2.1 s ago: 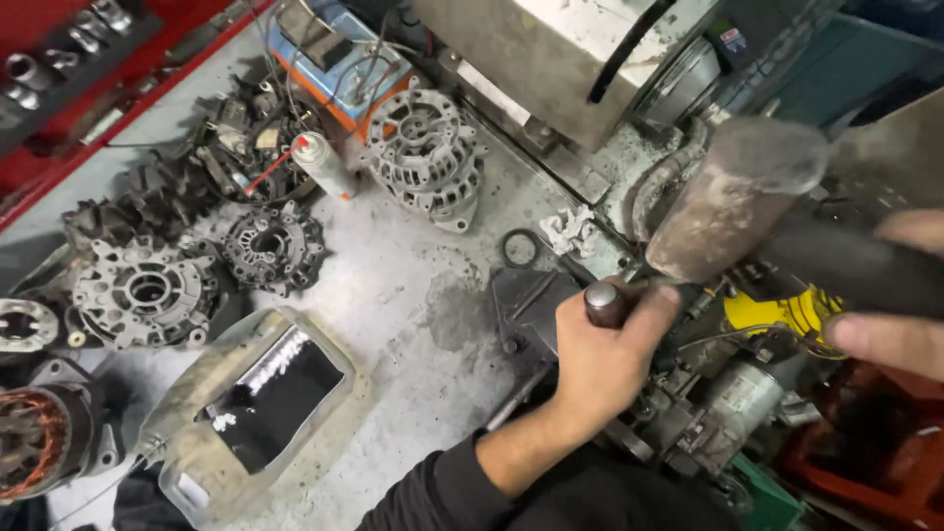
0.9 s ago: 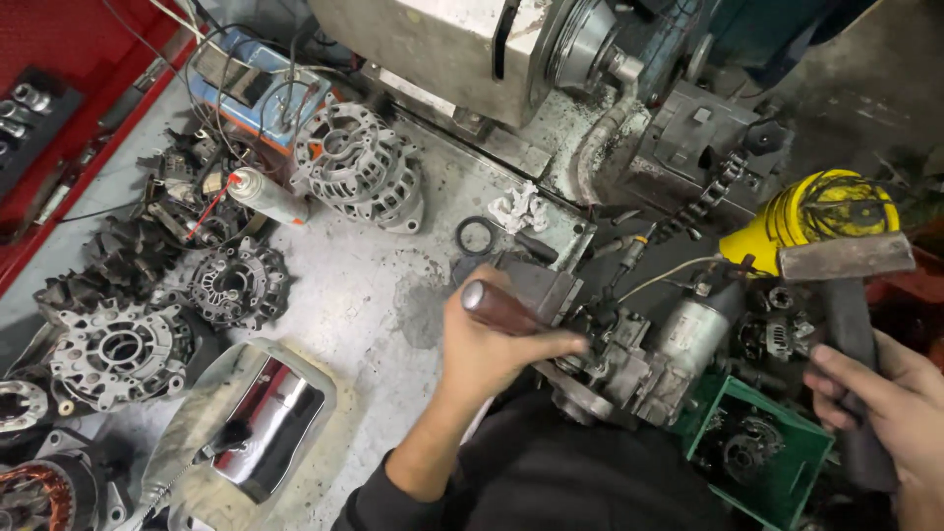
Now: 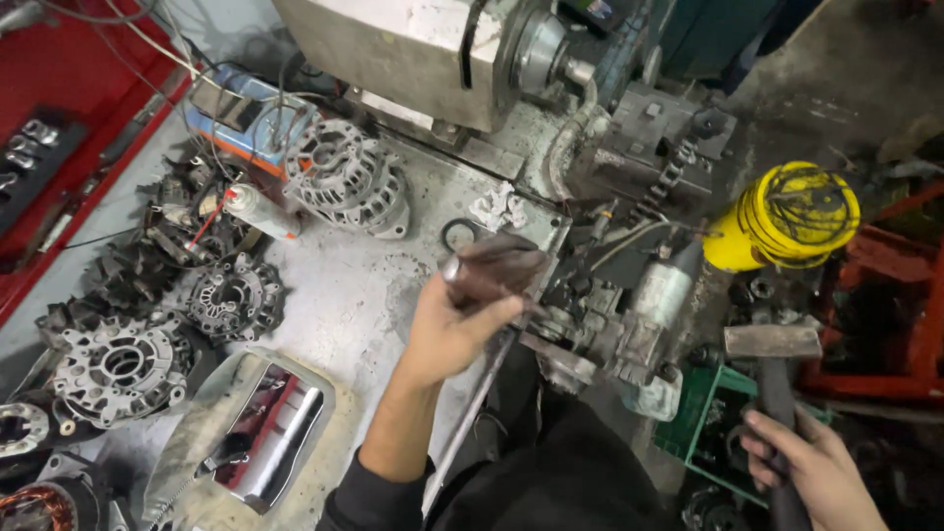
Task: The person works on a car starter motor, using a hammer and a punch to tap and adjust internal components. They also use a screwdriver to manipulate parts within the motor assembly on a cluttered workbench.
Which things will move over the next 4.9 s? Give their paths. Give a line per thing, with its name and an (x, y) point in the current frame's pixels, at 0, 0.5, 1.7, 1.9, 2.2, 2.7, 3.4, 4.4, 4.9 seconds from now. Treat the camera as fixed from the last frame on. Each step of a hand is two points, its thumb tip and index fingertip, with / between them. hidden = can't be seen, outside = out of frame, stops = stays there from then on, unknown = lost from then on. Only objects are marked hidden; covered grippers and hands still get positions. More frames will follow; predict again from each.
hammer with black handle: (776, 386) (750, 433) (723, 435) (728, 439) (673, 478) (442, 425) (417, 402) stops
screwdriver with brown handle and metal cap: (494, 294) (505, 276) (502, 279) (504, 263) (501, 259) (493, 289) (484, 265) (501, 298) (500, 288)
left hand: (516, 303)/(503, 279) (540, 274)/(530, 229) (522, 294)/(511, 231) (537, 284)/(524, 264) (552, 270)/(511, 251) (506, 306)/(496, 226) (511, 291)/(506, 218) (566, 305)/(529, 268) (553, 307)/(518, 272)
right hand: (754, 414)/(751, 413) (731, 460)/(730, 457) (713, 458)/(706, 463) (714, 464)/(713, 467) (685, 514)/(684, 496) (480, 442)/(471, 419) (498, 410)/(504, 370) (527, 264)/(512, 247) (514, 281)/(478, 267)

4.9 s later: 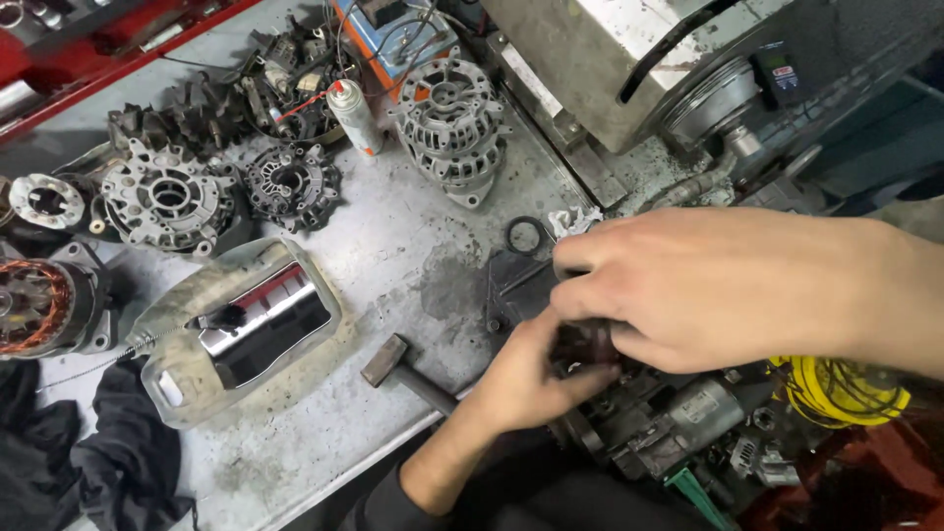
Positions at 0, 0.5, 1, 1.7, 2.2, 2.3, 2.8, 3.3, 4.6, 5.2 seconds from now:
screwdriver with brown handle and metal cap: (587, 336) (603, 325) (592, 309) (607, 312) (650, 298) (695, 294) (872, 489) outside outside outside
starter motor with wires: (656, 413) (660, 405) (665, 410) (662, 421) (674, 405) (683, 405) (697, 413) (705, 422) (703, 416) (697, 415)
left hand: (621, 377)/(604, 325) (620, 380)/(618, 331) (622, 390)/(600, 341) (625, 395)/(608, 354) (613, 408)/(629, 355) (615, 407)/(637, 358) (607, 420)/(638, 401) (619, 416)/(622, 396) (624, 418)/(654, 396) (613, 419)/(646, 398)
right hand: (620, 347)/(587, 311) (611, 361)/(575, 312) (585, 348)/(557, 283) (574, 346)/(568, 278) (622, 309)/(623, 297) (660, 292)/(659, 291) outside/(940, 478) outside (886, 528)/outside (878, 528)/outside

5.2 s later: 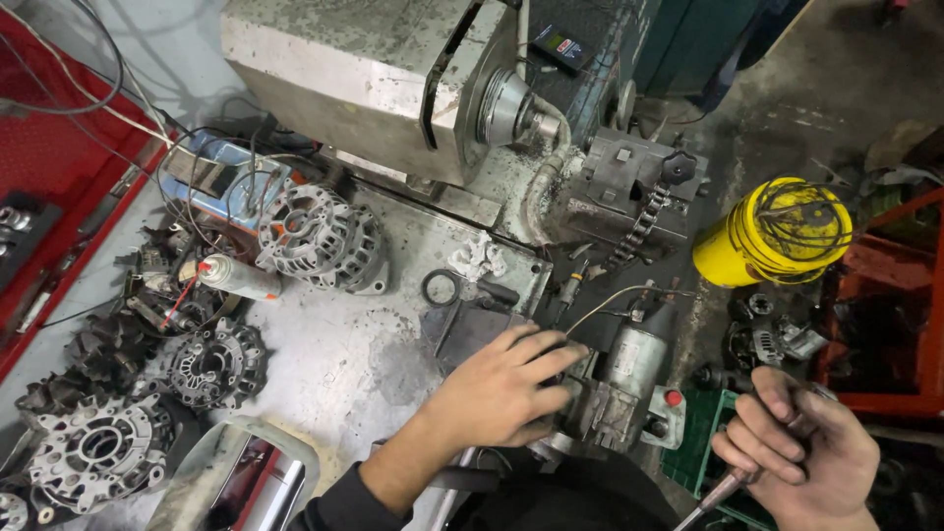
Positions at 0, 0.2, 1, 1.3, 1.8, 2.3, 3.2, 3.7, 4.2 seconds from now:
screwdriver with brown handle and metal cap: (757, 460) (755, 458) (742, 456) (741, 460) (730, 461) (719, 477) (739, 471) (691, 316) (680, 312)
starter motor with wires: (605, 386) (607, 387) (605, 387) (606, 387) (607, 382) (604, 382) (582, 386) (580, 368) (591, 392)
left hand: (546, 432)/(558, 397) (549, 425)/(560, 397) (550, 427)/(553, 388) (551, 425)/(551, 390) (546, 424)/(557, 385) (552, 414)/(562, 385) (386, 392)/(378, 377) (535, 422)/(533, 407) (587, 465)/(543, 399)
right hand: (810, 391)/(789, 416) (807, 387)/(788, 414) (808, 391)/(772, 413) (804, 393)/(772, 416) (784, 395)/(758, 420) (779, 413)/(751, 438) (785, 411)/(767, 435) (660, 319)/(661, 317) (639, 328)/(647, 318)

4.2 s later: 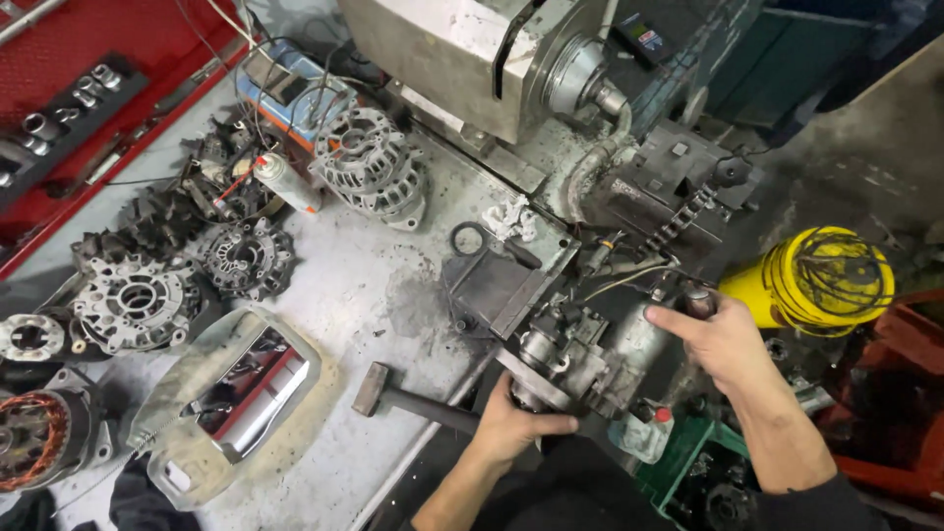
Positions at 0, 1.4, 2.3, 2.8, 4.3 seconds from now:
screwdriver with brown handle and metal cap: (698, 305) (661, 333) (655, 334) (669, 334) (722, 395)
starter motor with wires: (593, 358) (570, 335) (567, 337) (561, 342) (570, 339)
left hand: (573, 422)/(544, 358) (542, 411)/(483, 340) (536, 403)/(480, 331) (539, 407)/(490, 328) (585, 400)/(483, 328)
right hand: (654, 312)/(664, 306) (638, 305)/(638, 289) (634, 309)/(626, 290) (643, 339)/(644, 335) (700, 396)/(705, 379)

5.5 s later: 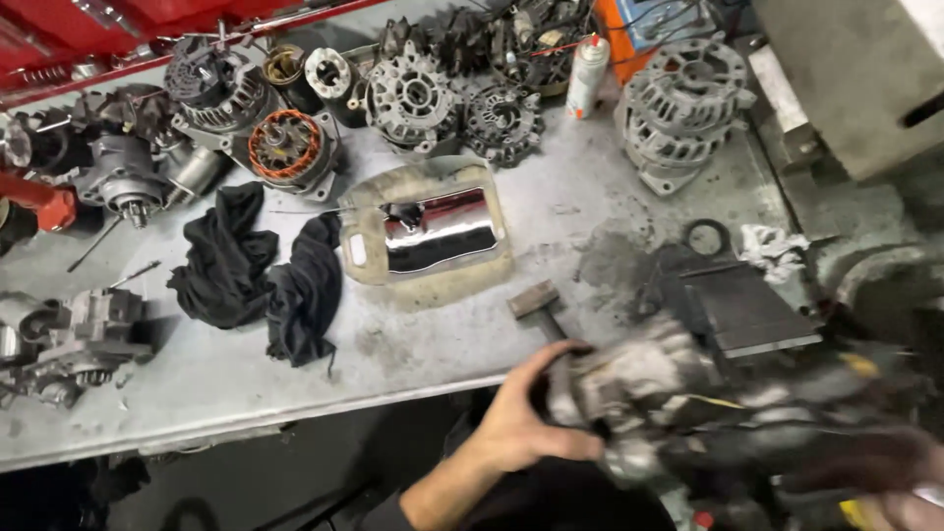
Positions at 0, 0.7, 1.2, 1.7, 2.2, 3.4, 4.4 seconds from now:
hammer with black handle: (541, 313) (541, 313) (541, 313) (541, 313) (541, 313) (586, 332) (731, 293)
screwdriver with brown handle and metal cap: (885, 479) (528, 405) (560, 366) (465, 354) (449, 354) (446, 352) (467, 340)
starter motor with wires: (701, 420) (442, 361) (438, 343) (435, 347) (436, 347) (413, 312) (413, 312)
left hand: (596, 451)/(585, 351) (391, 389)/(391, 348) (398, 363)/(391, 334) (400, 379)/(396, 337) (404, 388)/(393, 349) (439, 380)/(460, 357) (471, 363)/(475, 350)
right hand: (927, 486)/(909, 449) (513, 361)/(512, 372) (538, 347)/(546, 348) (494, 369)/(498, 383) (461, 382)/(474, 386) (608, 407)/(634, 376) (754, 424)/(744, 441)

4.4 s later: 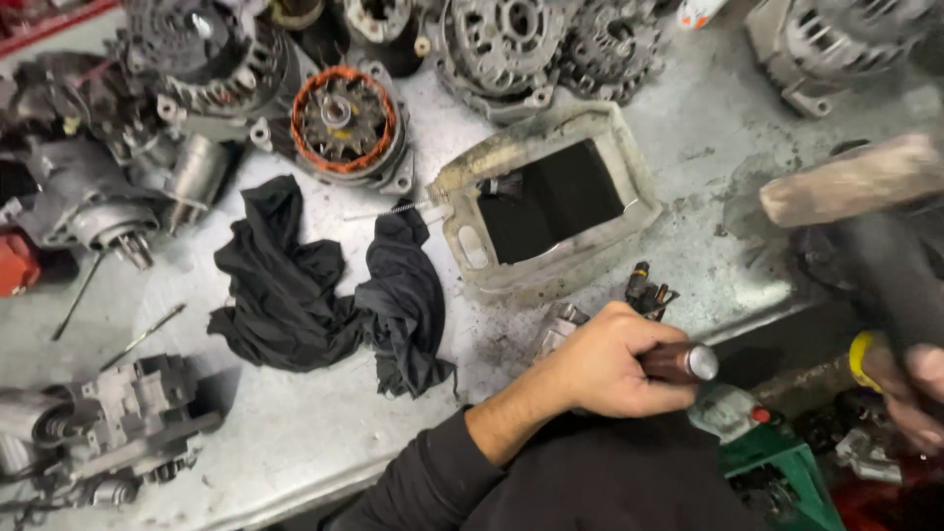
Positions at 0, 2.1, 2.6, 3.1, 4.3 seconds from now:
hammer with black handle: (878, 236) (721, 294) (723, 290) (703, 279) (648, 295)
screwdriver with brown handle and metal cap: (667, 363) (555, 340) (562, 328) (549, 306) (538, 303)
left hand: (688, 396)/(682, 375) (578, 357)/(574, 343) (584, 354)/(586, 330) (572, 335)/(576, 314) (555, 323)/(562, 312)
right hand: (893, 371)/(878, 388) (759, 372)/(768, 319) (789, 374)/(782, 302) (773, 360)/(767, 295) (705, 370)/(692, 324)

